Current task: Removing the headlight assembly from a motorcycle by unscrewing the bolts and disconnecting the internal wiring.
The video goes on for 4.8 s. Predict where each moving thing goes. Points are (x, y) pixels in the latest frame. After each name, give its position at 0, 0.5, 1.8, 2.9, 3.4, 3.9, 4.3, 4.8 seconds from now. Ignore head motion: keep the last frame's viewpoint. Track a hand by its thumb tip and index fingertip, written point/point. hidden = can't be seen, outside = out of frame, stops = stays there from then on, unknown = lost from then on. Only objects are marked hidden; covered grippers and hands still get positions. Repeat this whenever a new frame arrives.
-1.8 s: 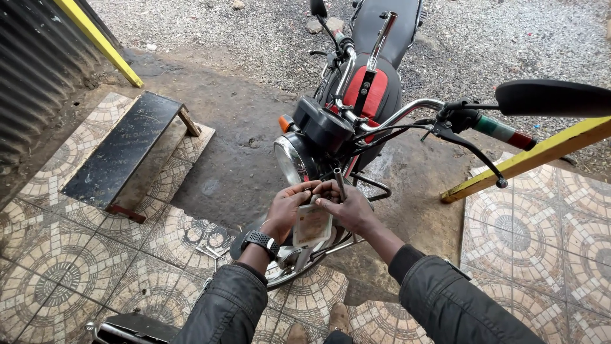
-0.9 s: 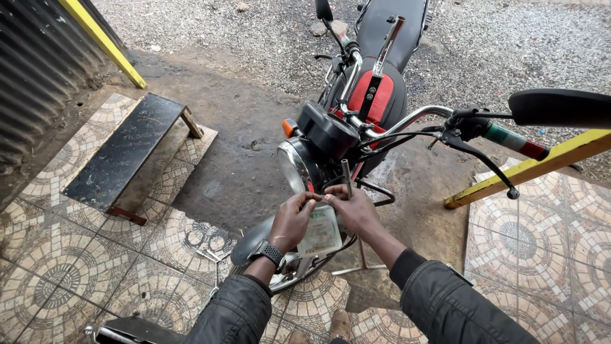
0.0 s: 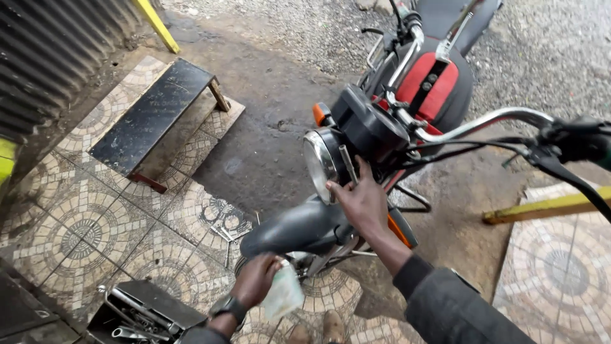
small translucent plastic container: (283, 292) (310, 268) (237, 336) (226, 325) stops
metal T-handle socket wrench: (362, 198) (334, 244) (236, 317) (238, 313) (266, 275) (352, 212) (351, 211) (343, 211)
left hand: (280, 262)/(282, 264) (307, 242)/(310, 241) (228, 327)/(230, 323) (228, 327)/(226, 305) (250, 285)/(250, 252) (298, 224)/(298, 183) (333, 168)/(312, 124) (326, 141)/(309, 121)
right hand: (329, 181)/(359, 155) (311, 221)/(317, 216) (220, 321)/(226, 322) (224, 311)/(220, 306) (254, 254)/(253, 241) (342, 176)/(351, 170) (332, 171)/(356, 173) (333, 172)/(366, 181)

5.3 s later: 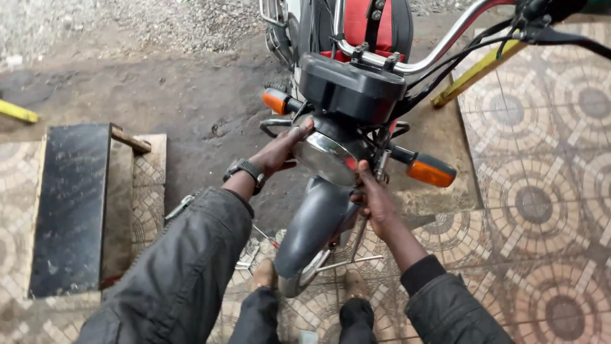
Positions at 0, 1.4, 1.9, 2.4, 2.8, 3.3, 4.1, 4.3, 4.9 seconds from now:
metal T-handle socket wrench: (368, 207) (356, 209) (345, 216) (354, 214) (349, 220) (347, 225) (351, 237) (351, 252) (366, 254)
round chrome headlight with green back: (329, 160) (321, 163) (317, 161) (314, 165) (315, 169) (313, 178) (316, 207) (314, 218) (314, 227)
left hand: (317, 116)/(297, 127) (302, 121)/(300, 148) (299, 119)/(296, 145) (295, 125)/(296, 149) (292, 144)/(299, 149) (291, 161)/(299, 150) (310, 181)/(303, 157) (307, 171)/(300, 166) (305, 200)/(307, 189)
right hand: (357, 158)/(352, 176) (362, 164)/(355, 168) (358, 161)/(355, 162) (360, 164)/(357, 162) (353, 172)/(333, 180) (348, 194)/(342, 202) (341, 214)/(346, 200) (340, 228)/(345, 203) (338, 240)/(348, 209)

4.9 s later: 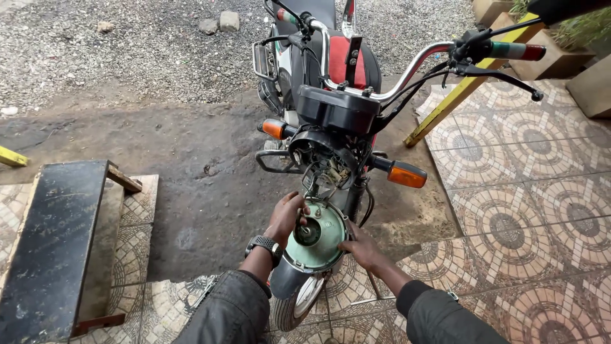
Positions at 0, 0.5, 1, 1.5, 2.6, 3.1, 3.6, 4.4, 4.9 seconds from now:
metal T-handle socket wrench: (363, 260) (364, 255) (350, 224) (348, 222) (350, 220) (350, 219) (348, 218) (341, 217) (334, 220)
left hand: (307, 205)/(308, 198) (314, 206)/(315, 210) (318, 206)/(320, 213) (327, 210)/(320, 216) (325, 197)/(315, 189) (322, 198)/(320, 201) (329, 196)/(328, 192) (334, 194)/(329, 202) (331, 192)/(332, 205)
right hand: (337, 246)/(344, 220) (342, 247)/(333, 228) (342, 201)/(346, 198) (332, 200)/(336, 182) (336, 194)/(329, 189) (339, 194)/(334, 189) stops

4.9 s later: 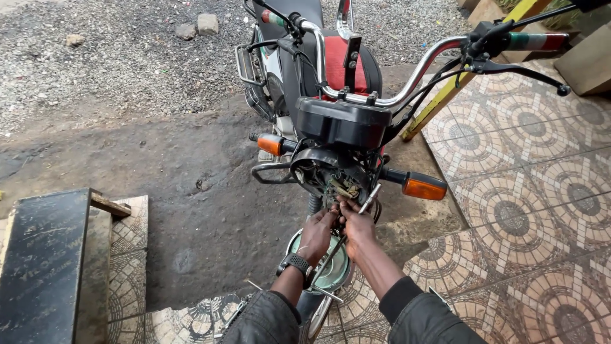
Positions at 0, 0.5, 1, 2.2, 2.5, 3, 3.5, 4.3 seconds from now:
round chrome headlight with green back: (322, 263) (320, 260) (319, 260) (311, 261) (312, 257) (315, 252) (315, 244) (320, 253)
left hand: (340, 211)/(342, 224) (332, 218)/(323, 217) (333, 224)/(335, 215) (340, 227)/(330, 222) (342, 224)/(329, 221) (344, 223)/(340, 219) (342, 226)/(342, 226) (323, 211)/(328, 200)
right hand: (346, 206)/(343, 200) (345, 206)/(343, 202) (345, 213)/(346, 216) (341, 206)/(339, 213) stops

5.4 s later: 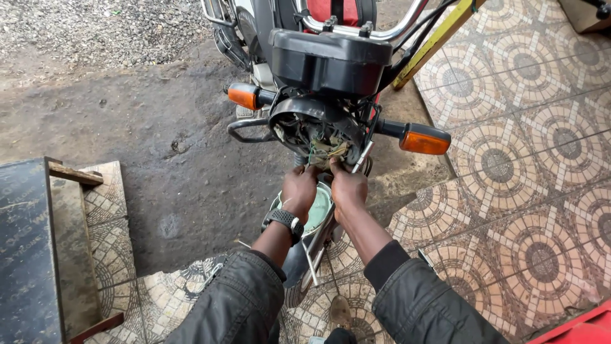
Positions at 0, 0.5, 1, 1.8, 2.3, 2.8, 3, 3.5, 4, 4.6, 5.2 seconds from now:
metal T-handle socket wrench: (337, 203) (341, 197) (339, 199) (335, 198) (330, 197) (325, 183) (329, 182) (333, 177) (330, 215) (335, 212) (344, 212)
round chrome headlight with green back: (309, 209) (309, 218) (308, 214) (307, 214) (303, 210) (289, 183) (297, 191) (303, 191) (305, 206) (307, 191) (307, 189)
left hand: (321, 164)/(325, 171) (338, 151)/(335, 166) (337, 158)/(339, 175) (318, 170)/(325, 176) (309, 165)/(313, 151) (312, 158)/(317, 150) (312, 156)/(318, 152) (317, 157)/(318, 155) (313, 135)/(328, 136) (308, 145)/(298, 145) (304, 198)/(295, 164)
right hand: (332, 160)/(336, 168) (337, 158)/(337, 167) (341, 161)/(334, 170) (331, 160)/(331, 169) (325, 152)/(324, 165) (329, 150)/(338, 167) (332, 149)/(334, 163) (328, 148)/(322, 156) (307, 183)/(305, 179) (314, 187)/(314, 183) (319, 189)/(319, 180)

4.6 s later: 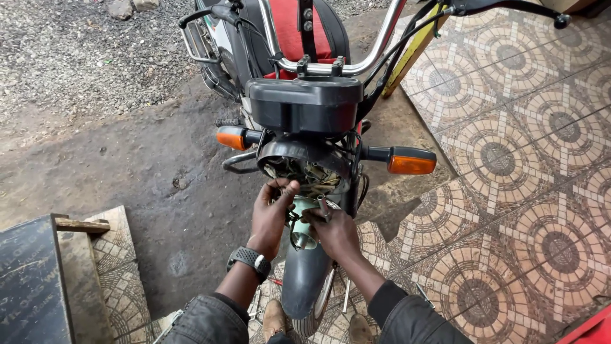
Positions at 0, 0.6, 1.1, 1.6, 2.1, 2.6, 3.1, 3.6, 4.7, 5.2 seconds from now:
metal T-handle socket wrench: (335, 241) (343, 239) (359, 235) (354, 229) (368, 215) (337, 266) outside (350, 343) outside outside
round chrome headlight with green back: (305, 223) (304, 219) (310, 222) (302, 225) (324, 245) (303, 343) outside outside outside outside
left hand: (298, 181)/(289, 181) (303, 230)/(290, 196) (289, 215)/(296, 201) (282, 206)/(281, 197) (292, 230)/(281, 221) (273, 330)/(256, 322) outside outside outside outside
right hand: (311, 218)/(311, 213) (316, 219)/(315, 210) (323, 203)/(337, 199) (331, 216)/(335, 208) (328, 215)/(335, 211) (296, 280)/(305, 272) outside outside outside outside

